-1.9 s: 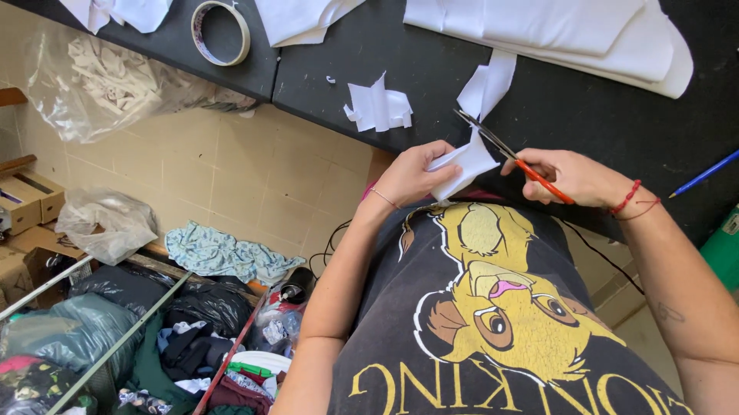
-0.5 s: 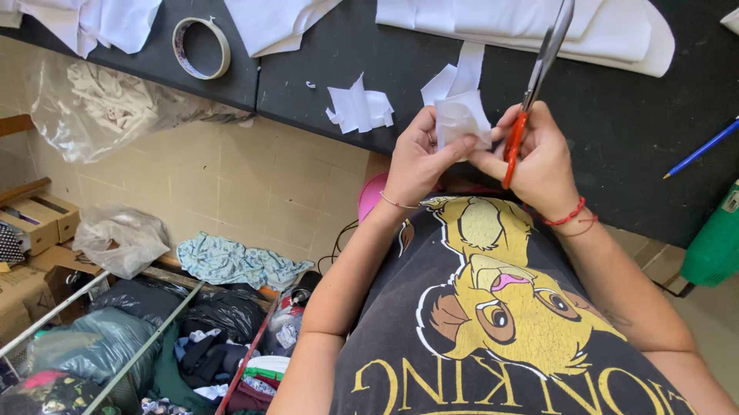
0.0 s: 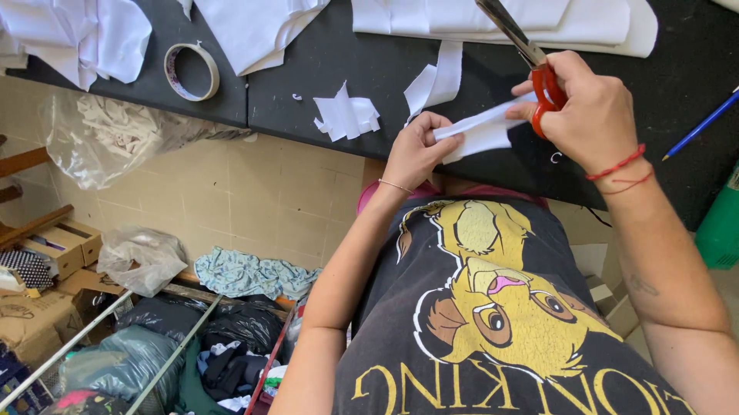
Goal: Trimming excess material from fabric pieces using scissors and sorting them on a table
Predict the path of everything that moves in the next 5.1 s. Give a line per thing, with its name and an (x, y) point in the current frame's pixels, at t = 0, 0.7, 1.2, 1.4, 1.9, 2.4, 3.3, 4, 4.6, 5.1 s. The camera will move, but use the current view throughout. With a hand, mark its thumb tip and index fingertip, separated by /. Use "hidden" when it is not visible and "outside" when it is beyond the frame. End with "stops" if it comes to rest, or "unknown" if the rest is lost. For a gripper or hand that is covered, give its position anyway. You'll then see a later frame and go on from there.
red-handled scissors: (535, 60) (490, 189) (486, 195) (492, 183) (488, 179) (480, 163) (476, 184) (465, 180) (453, 173) (449, 171)
small white fabric strip: (480, 130) (475, 119) (465, 121) (463, 126) (455, 132) (455, 135) (411, 147) (406, 152) (414, 159) (415, 160)
left hand: (458, 137)/(449, 135) (458, 127)/(447, 125) (460, 142)/(441, 132) (459, 148)/(441, 132) (457, 153)/(445, 134) (456, 156)/(445, 138) (413, 142)/(403, 117) (407, 149)/(401, 108) (416, 156)/(411, 112) (419, 159)/(412, 113)
right hand: (508, 116)/(537, 84) (492, 215)/(476, 203) (484, 226)/(477, 205) (480, 214)/(479, 191) (476, 212)/(479, 190) (465, 196)/(468, 170) (476, 220)/(468, 195) (460, 222)/(459, 193) (445, 213)/(449, 193) (443, 211)/(462, 200)

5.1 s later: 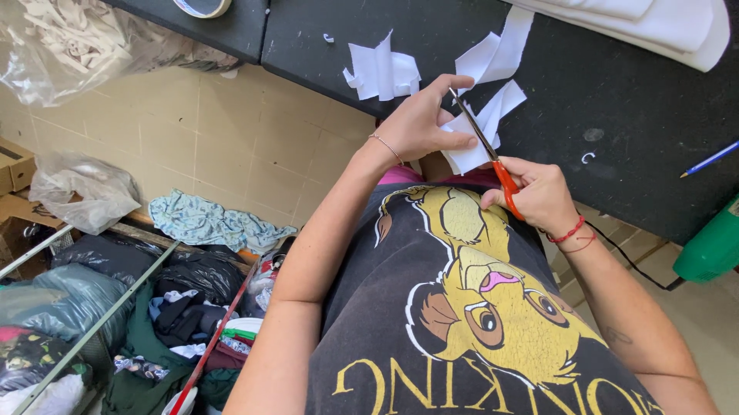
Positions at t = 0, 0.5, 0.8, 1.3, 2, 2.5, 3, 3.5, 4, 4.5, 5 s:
red-handled scissors: (494, 160) (531, 100) (561, 99) (518, 137) (493, 162) (497, 160) (494, 150) (535, 107) (525, 140) (490, 149) (494, 139)
small white fabric strip: (464, 143) (464, 145) (468, 129) (448, 115) (445, 115) (446, 116) (451, 120) (465, 152) (457, 83) (459, 69) (460, 76)
left hand: (471, 143)/(471, 88) (476, 151)/(471, 105) (459, 118)/(463, 114) (456, 100)/(456, 90) (462, 121)/(451, 101) (458, 112)/(455, 103) (464, 118)/(461, 114) (475, 158)/(467, 138) (461, 98)/(452, 84) (471, 93)/(456, 82) (472, 97)/(462, 85)
right hand: (477, 201)/(502, 193) (482, 132)/(505, 113) (495, 118)/(524, 108) (486, 174)/(499, 146) (480, 213)/(476, 161) (473, 204)/(481, 159) (468, 198)/(476, 154) (481, 145)/(508, 121) (497, 174)/(499, 157) (471, 188)/(472, 165) (475, 185)/(472, 150)

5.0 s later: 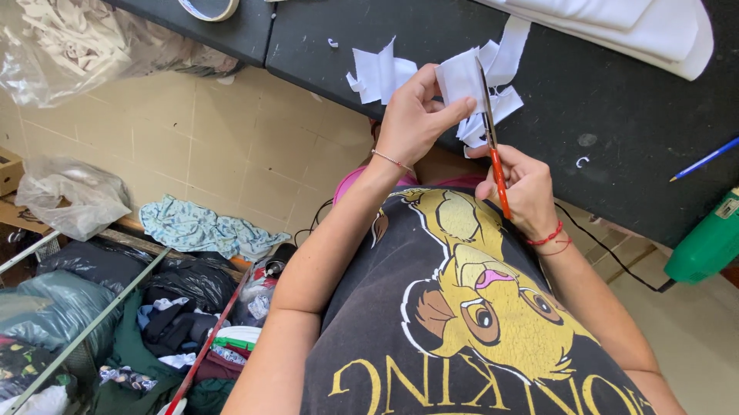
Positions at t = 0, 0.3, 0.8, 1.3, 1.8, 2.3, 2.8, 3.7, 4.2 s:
red-handled scissors: (492, 143) (491, 142) (492, 140) (492, 134) (493, 129) (511, 135) (580, 136) (508, 148) (450, 137)
small white fabric strip: (461, 82) (462, 80) (461, 82) (467, 97) (470, 108) (461, 75) outside hidden hidden
left hand: (472, 101)/(462, 91) (473, 101)/(463, 90) (472, 91)/(463, 85) (475, 87)/(468, 94) (471, 87)/(470, 85) (471, 55)/(472, 46) outside (374, 71)/(353, 65) (378, 82)/(367, 69)
right hand: (474, 187)/(471, 154) (471, 188)/(470, 152) (469, 184)/(471, 152) (470, 178)/(471, 143) (471, 170)/(477, 135) (484, 179)/(493, 141) (547, 168)/(556, 138) (477, 185)/(490, 158) (424, 174)/(442, 162)

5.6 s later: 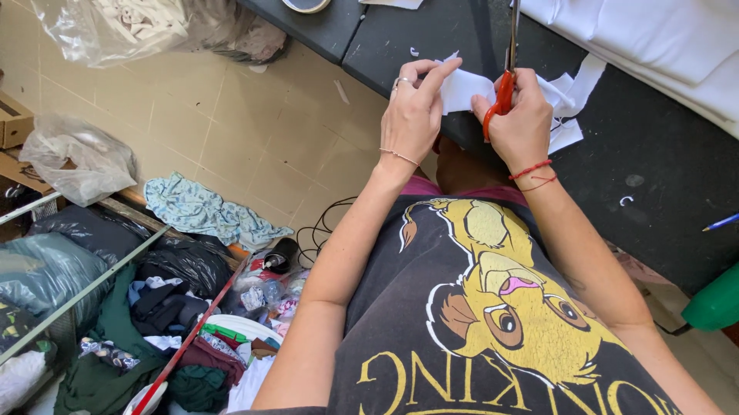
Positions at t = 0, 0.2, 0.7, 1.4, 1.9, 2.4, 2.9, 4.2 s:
red-handled scissors: (508, 71) (506, 70) (510, 68) (512, 70) (514, 150) (470, 152) (465, 152) (462, 145)
small tapered white fabric piece: (464, 89) (463, 87) (458, 85) (462, 83) (467, 83) (456, 91) (450, 97) (445, 103)
left hand: (429, 91)/(454, 61) (432, 93)/(463, 80) (438, 94)/(423, 81) (444, 89)/(428, 77) (448, 93)/(432, 93) (439, 105)/(428, 99) (434, 110)/(422, 89) (435, 105)/(416, 82)
right hand: (474, 100)/(498, 90) (475, 99)/(498, 89) (478, 96)/(500, 87) (484, 94)/(503, 87) (501, 178)/(489, 168) (461, 179)/(453, 173) (451, 177)/(449, 169) (447, 179)/(448, 156)

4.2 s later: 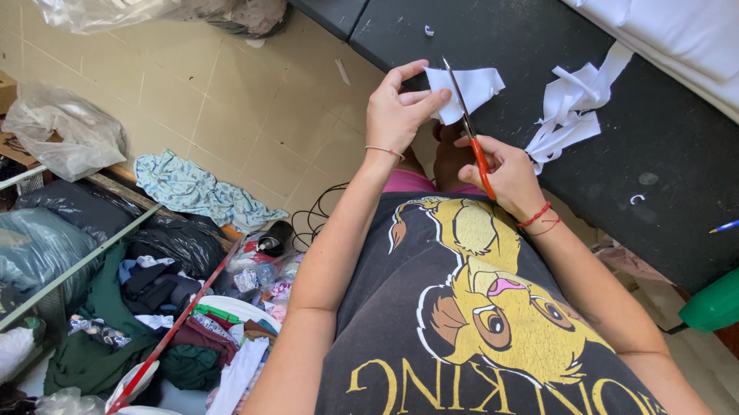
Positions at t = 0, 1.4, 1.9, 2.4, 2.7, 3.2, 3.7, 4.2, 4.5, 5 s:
red-handled scissors: (472, 136) (496, 146) (498, 144) (539, 99) (559, 84) (595, 84) (529, 143) (521, 147) (530, 124) (535, 109)
small tapered white fabric piece: (458, 91) (447, 104) (454, 116) (482, 120) (489, 124) (494, 86) (494, 49) (488, 41) (506, 50) (511, 46)
left hand: (448, 92)/(427, 67) (457, 94)/(458, 100) (472, 108)/(473, 103) (495, 106)/(486, 100) (487, 110)/(479, 105) (506, 97)/(493, 79) (509, 57)/(503, 28) (501, 43)/(493, 22) (522, 54)/(510, 31) (530, 50)/(519, 24)
right hand: (455, 172)/(457, 147) (486, 187)/(479, 150) (476, 188)/(483, 142) (491, 145)/(512, 115) (506, 138)/(530, 106) (539, 135)/(561, 101) (516, 192)/(504, 165) (507, 198)/(501, 162) (503, 180)/(513, 125) (495, 161)/(518, 112)

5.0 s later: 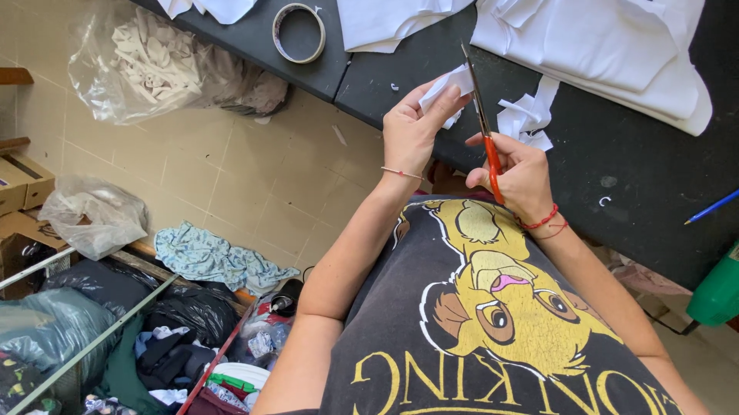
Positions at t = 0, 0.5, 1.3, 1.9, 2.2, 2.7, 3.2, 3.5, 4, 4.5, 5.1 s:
red-handled scissors: (486, 134) (491, 127) (635, 131) (690, 152) (672, 183) (690, 188) outside stops
small tapered white fabric piece: (447, 88) (455, 85) (525, 11) hidden hidden hidden hidden hidden hidden hidden hidden
stack of long white fabric panels: (592, 53) (592, 53) (592, 53) (592, 53) (592, 39) (631, 56) (628, 59) (606, 47) (603, 47) (620, 47) (646, 62)
left hand: (458, 88)/(452, 73) (467, 87)/(459, 74) (533, 4)/(533, 8) outside (533, 4)/outside (662, 44)/(648, 33) (582, 88)/(639, 32) (550, 27)/(537, 24) (568, 25)/(534, 25) (596, 2)/(551, 2) (723, 88)/(714, 84)
right hand: (458, 176)/(470, 136) (466, 170)/(477, 132) (577, 166)/(588, 149) (623, 187)/(639, 179) (631, 224)/(650, 200) (644, 221)/(661, 199) (663, 60)/(669, 50) (644, 58)/(656, 46) (629, 43)/(639, 36) (645, 33)/(694, 10) (736, 109)/outside

